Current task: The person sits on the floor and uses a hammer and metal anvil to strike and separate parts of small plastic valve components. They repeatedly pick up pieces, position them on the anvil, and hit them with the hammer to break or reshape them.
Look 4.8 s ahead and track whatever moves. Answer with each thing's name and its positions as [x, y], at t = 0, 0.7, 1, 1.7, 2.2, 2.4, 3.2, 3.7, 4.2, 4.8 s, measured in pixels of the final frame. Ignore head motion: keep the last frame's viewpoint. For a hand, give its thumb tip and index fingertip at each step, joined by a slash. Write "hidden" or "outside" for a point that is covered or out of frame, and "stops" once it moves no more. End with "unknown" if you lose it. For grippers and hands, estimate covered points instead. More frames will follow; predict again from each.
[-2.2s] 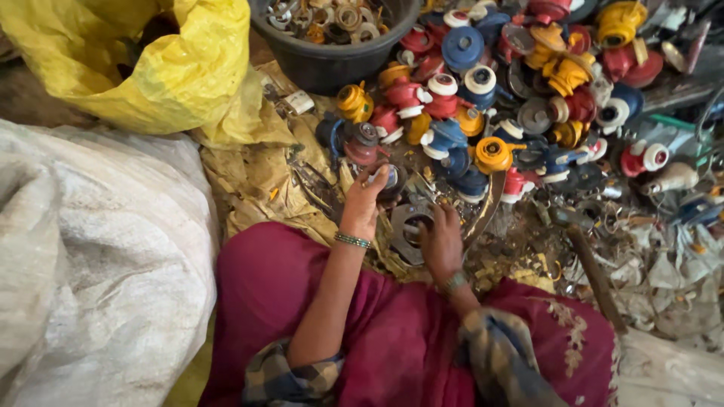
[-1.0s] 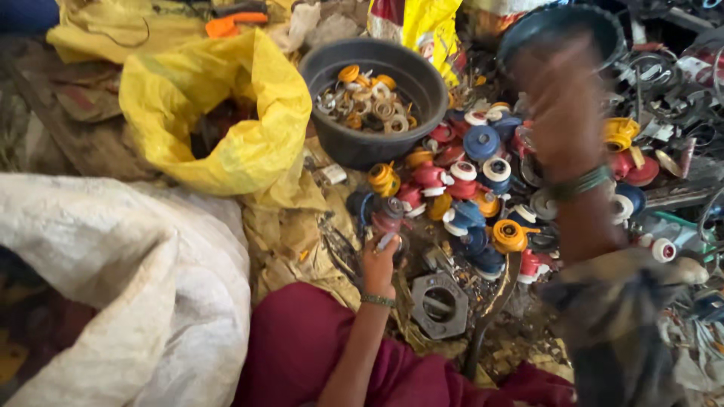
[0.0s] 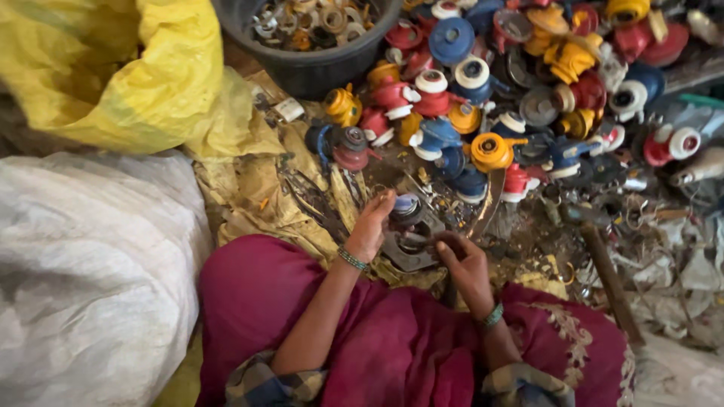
black valve part with blue knob: [405, 208] [435, 229] [436, 228] [394, 215] [395, 211] [397, 215] [398, 219] [395, 217] [390, 214] [394, 223]
long curved metal blade: [483, 217] [483, 217] [483, 217] [482, 222] [488, 232] [501, 198] [458, 193] [464, 187] [455, 193] [420, 213]
left hand: [389, 193]/[403, 197] [426, 220]/[432, 212] [425, 229]/[420, 218] [396, 220]/[385, 234] [397, 220]/[384, 235] [400, 225]/[385, 233] [400, 230]/[389, 236] [398, 230]/[385, 235] [391, 223]/[380, 227] [378, 223]/[378, 219]
right hand: [441, 245]/[437, 236] [435, 245]/[438, 224] [442, 241]/[440, 224] [454, 259]/[463, 250] [465, 252]/[473, 257] [459, 266]/[463, 263] [440, 267]/[445, 268] [438, 271]/[443, 266] [439, 274]/[442, 271] [422, 270]/[429, 271]

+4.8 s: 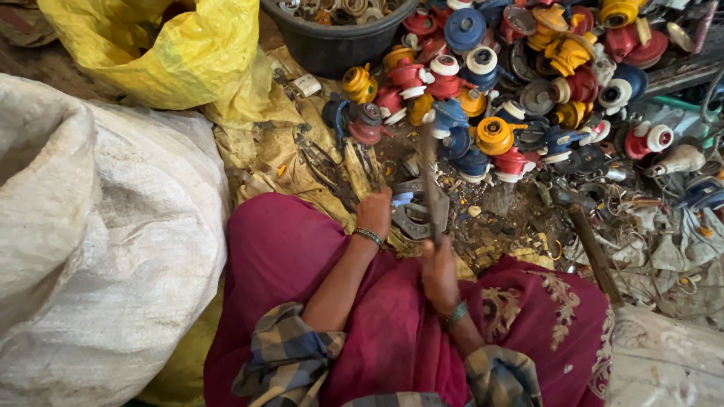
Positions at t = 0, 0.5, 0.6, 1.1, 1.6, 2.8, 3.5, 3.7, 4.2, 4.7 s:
black valve part with blue knob: [399, 201] [396, 197] [385, 184] [398, 199] [406, 198] [398, 204] [393, 206] [390, 201] [423, 210] [430, 209]
long curved metal blade: [430, 187] [419, 203] [427, 191] [457, 184] [463, 203] [420, 194] [439, 183] [404, 201] [441, 186] [477, 196]
left hand: [384, 200]/[384, 197] [387, 199]/[384, 196] [384, 196]/[384, 193] [400, 207]/[390, 199] [412, 209]/[404, 183] [397, 217]/[386, 193] [394, 218]/[383, 196] [394, 214]/[385, 192] [400, 213]/[400, 187] [431, 210]/[433, 190]
right hand: [428, 240]/[433, 242] [427, 243]/[435, 241] [428, 242]/[438, 237] [449, 241]/[445, 248] [454, 239]/[449, 249] [425, 244]/[431, 245] [430, 247]/[434, 247] [415, 249]/[422, 246] [445, 241]/[442, 249] [462, 236]/[458, 244]

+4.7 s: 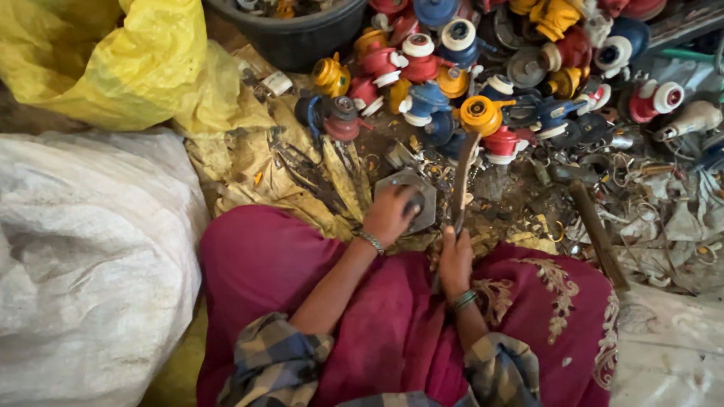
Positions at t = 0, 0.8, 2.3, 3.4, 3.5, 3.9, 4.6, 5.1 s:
black valve part with blue knob: [412, 203] [374, 197] [362, 203] [362, 215] stops
long curved metal blade: [462, 184] [389, 188] [427, 144] [389, 183] [404, 177] [394, 187] [389, 163] [400, 168]
left hand: [413, 205]/[413, 183] [381, 212]/[369, 182] [378, 213]/[363, 200] [332, 171]/[314, 150] [331, 170]/[314, 149] [322, 163]/[309, 144] [309, 156]/[290, 140] [308, 153]/[289, 139]
right hand: [448, 229]/[445, 238] [402, 245]/[409, 243] [416, 244]/[426, 235] [406, 231]/[415, 231] [410, 228]/[419, 230] [408, 230]/[421, 228] [408, 227]/[422, 224] [411, 229]/[428, 225]

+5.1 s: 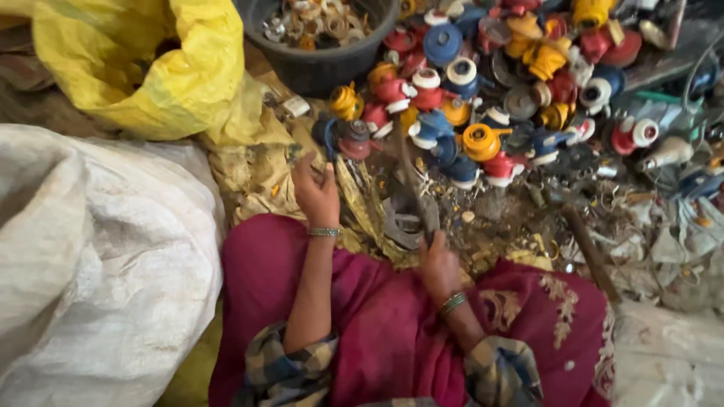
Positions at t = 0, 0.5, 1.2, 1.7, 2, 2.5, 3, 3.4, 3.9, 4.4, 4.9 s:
black valve part with blue knob: [405, 207] [405, 207] [405, 207] [405, 207] [405, 207] [435, 199] [464, 187] [467, 195] [456, 199] [465, 199] [466, 199]
long curved metal blade: [411, 183] [426, 187] [462, 162] [467, 158] [497, 156] [505, 222] [499, 208] stops
left hand: [329, 165]/[313, 152] [332, 166]/[317, 153] [335, 170]/[323, 155] [337, 169]/[325, 155] [383, 195]/[375, 177] [427, 224]/[423, 202] [428, 217]/[433, 209] [438, 238]/[437, 221] [440, 239]/[432, 224] [447, 251]/[440, 211] [456, 248]/[452, 217]
right hand: [420, 241]/[435, 238] [428, 239]/[442, 239] [450, 235]/[462, 236] [452, 231]/[464, 232] [474, 227]/[483, 230] [474, 240]/[487, 236] [465, 224]/[457, 216] [453, 226]/[447, 222] [448, 230]/[444, 226] [455, 230]/[450, 223] [458, 233]/[449, 225]

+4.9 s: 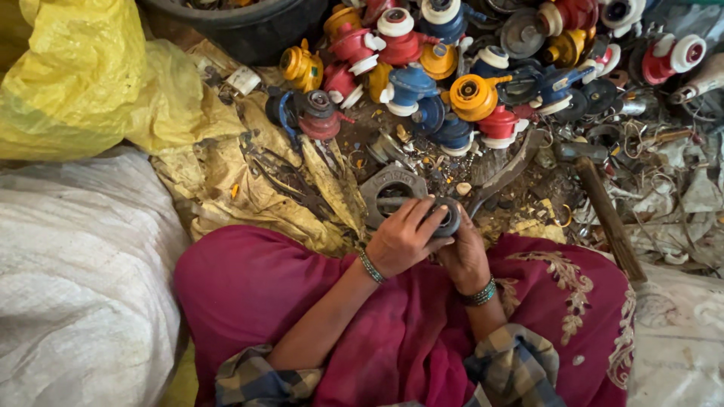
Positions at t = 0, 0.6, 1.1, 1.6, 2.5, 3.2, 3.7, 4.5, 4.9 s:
black valve part with blue knob: [443, 217] [433, 225] [415, 209] hidden hidden hidden hidden hidden hidden
left hand: [449, 241]/[443, 205] [445, 229]/[430, 206] [426, 202]/[418, 183] [372, 173]/[357, 155] [361, 143]/[358, 142] [367, 142]/[371, 137] [403, 221]/[409, 215] [414, 231]/[411, 225] [417, 227]/[415, 223]
right hand: [457, 211]/[446, 200] [444, 225]/[433, 220] [493, 179]/[509, 168] [534, 184]/[529, 173] [523, 182]/[521, 177] [522, 178]/[519, 172] [465, 177]/[467, 169] [443, 183]/[452, 167] [467, 166]/[469, 160]

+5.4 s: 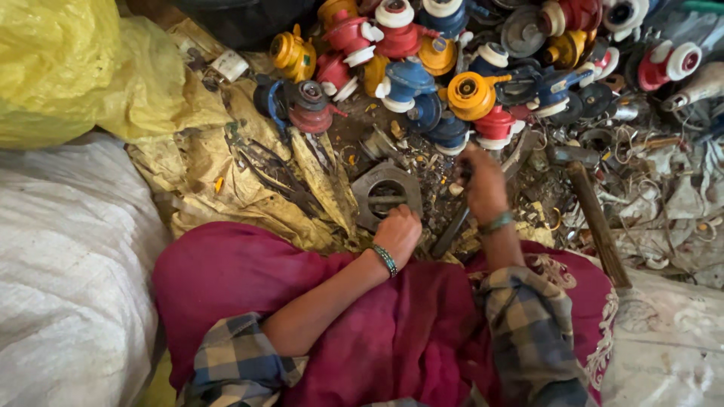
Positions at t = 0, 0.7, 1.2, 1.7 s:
left hand: [409, 226]/[407, 223] [407, 181]/[409, 174] [401, 167]/[404, 163] [399, 166]/[404, 162]
right hand: [473, 147]/[465, 153] [434, 158]/[430, 149] [438, 154]/[440, 155] [474, 145]/[473, 148]

